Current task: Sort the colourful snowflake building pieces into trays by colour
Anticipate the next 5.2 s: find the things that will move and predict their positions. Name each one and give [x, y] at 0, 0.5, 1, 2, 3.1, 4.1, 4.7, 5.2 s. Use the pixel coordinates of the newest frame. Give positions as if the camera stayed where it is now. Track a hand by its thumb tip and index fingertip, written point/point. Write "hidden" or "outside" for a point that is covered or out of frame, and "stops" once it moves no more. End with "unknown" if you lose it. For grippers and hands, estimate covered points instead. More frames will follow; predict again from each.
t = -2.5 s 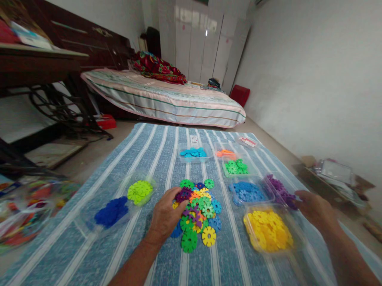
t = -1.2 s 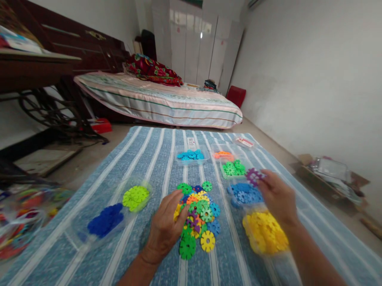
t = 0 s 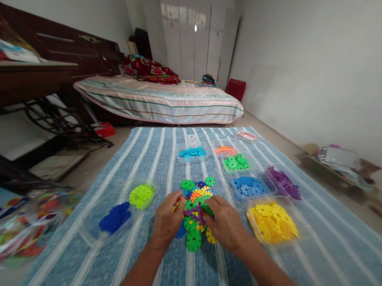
green snowflake piece: hidden hidden hidden [211, 211] [210, 210] [200, 207] [220, 177] hidden
left hand: [182, 200]/[183, 194] [181, 200]/[184, 196] [181, 201]/[183, 197] [182, 200]/[183, 197] [182, 202]/[186, 204] stops
right hand: [206, 215]/[203, 211] [199, 224]/[198, 214] [205, 221]/[202, 208] [285, 176]/[291, 176] [211, 213]/[210, 212] [199, 212]/[199, 206] [223, 174]/[225, 177] [205, 209]/[207, 204]

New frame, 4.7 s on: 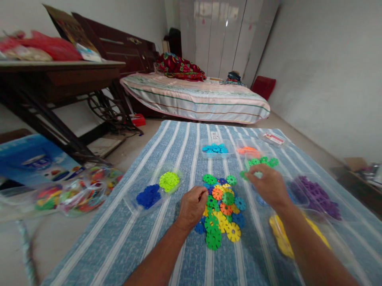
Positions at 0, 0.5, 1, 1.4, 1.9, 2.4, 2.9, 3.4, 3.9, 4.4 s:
green snowflake piece: hidden hidden hidden [228, 197] [227, 198] [238, 187] hidden hidden hidden hidden
right hand: [248, 172]/[250, 175] [225, 203]/[228, 199] [228, 205]/[229, 203] [256, 175]/[258, 169] [227, 201]/[231, 199] [242, 182]/[242, 186] [231, 180]/[231, 178] [233, 179]/[233, 180] [224, 173]/[223, 167] [207, 182]/[209, 181]

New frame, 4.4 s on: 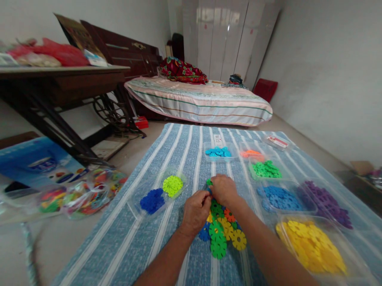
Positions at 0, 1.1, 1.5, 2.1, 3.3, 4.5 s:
right hand: [211, 185]/[213, 185] [229, 174]/[233, 173] [211, 187]/[214, 188] [260, 159]/[261, 160] [217, 211]/[216, 205] [223, 218]/[218, 219]

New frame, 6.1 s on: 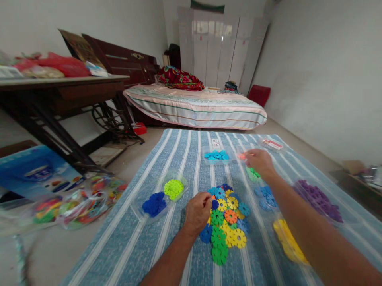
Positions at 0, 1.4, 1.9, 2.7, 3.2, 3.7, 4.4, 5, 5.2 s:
orange snowflake piece: [230, 216] [230, 216] [230, 216] [239, 215] [254, 163] hidden hidden hidden hidden
yellow snowflake piece: [233, 203] [247, 205] hidden hidden hidden hidden hidden hidden hidden
right hand: [245, 154]/[244, 157] [248, 204]/[248, 208] [260, 226]/[255, 223] [236, 223]/[237, 228] [258, 164]/[257, 166] [238, 194]/[235, 194] [234, 206]/[233, 200] [286, 228]/[286, 224] [246, 239]/[241, 231]

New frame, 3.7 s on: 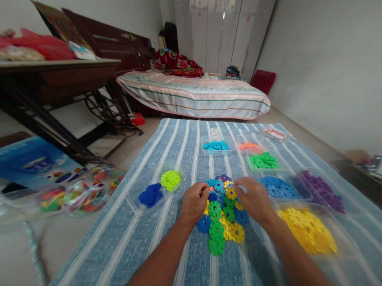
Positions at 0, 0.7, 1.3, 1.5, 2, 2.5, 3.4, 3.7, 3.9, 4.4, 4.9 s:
yellow snowflake piece: hidden hidden [239, 232] [239, 232] [231, 227] [264, 219] hidden hidden hidden hidden hidden
yellow snowflake piece: hidden hidden hidden hidden hidden hidden [206, 213] [202, 213] [202, 215] [201, 214] [212, 219]
left hand: [206, 189]/[209, 191] [206, 188]/[209, 190] [207, 189]/[210, 191] [207, 190]/[210, 191] [220, 208]/[217, 188] [212, 199]/[216, 191] [201, 207]/[200, 203] [202, 217]/[202, 217] [200, 216]/[198, 219] [200, 208]/[199, 213] [210, 215]/[210, 220]
right hand: [236, 185]/[233, 186] [232, 197]/[231, 191] [286, 220]/[285, 215] [243, 230]/[238, 222] [229, 230]/[226, 222] [273, 225]/[273, 225] [223, 223]/[220, 213] [222, 222]/[222, 211] [222, 221]/[223, 210] [221, 222]/[221, 210] [223, 219]/[218, 219]

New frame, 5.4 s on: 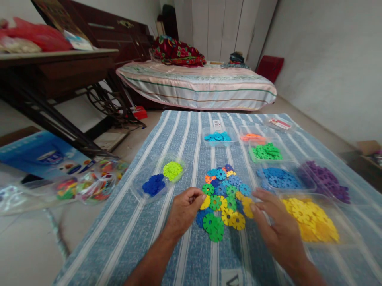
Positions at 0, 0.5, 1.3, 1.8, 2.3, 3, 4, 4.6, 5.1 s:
yellow snowflake piece: [205, 202] [204, 200] [249, 202] hidden hidden hidden hidden hidden hidden
green snowflake piece: [215, 231] [215, 231] [215, 231] [215, 231] [217, 236] [272, 155] hidden hidden hidden
green snowflake piece: hidden hidden hidden hidden hidden [216, 226] [232, 190] hidden hidden
left hand: [205, 196]/[204, 200] [203, 195]/[203, 196] [208, 201]/[209, 200] [205, 199]/[207, 198] [203, 197]/[206, 197] [202, 197]/[205, 198] [200, 194]/[201, 193] [200, 194]/[202, 191] [202, 199]/[206, 184]
right hand: [257, 209]/[253, 210] [267, 215]/[266, 214] [260, 211]/[259, 209] [242, 235]/[242, 225] [217, 235]/[216, 226] [266, 163]/[267, 161] [243, 184]/[243, 188] [227, 206]/[222, 201] [218, 209]/[216, 204]

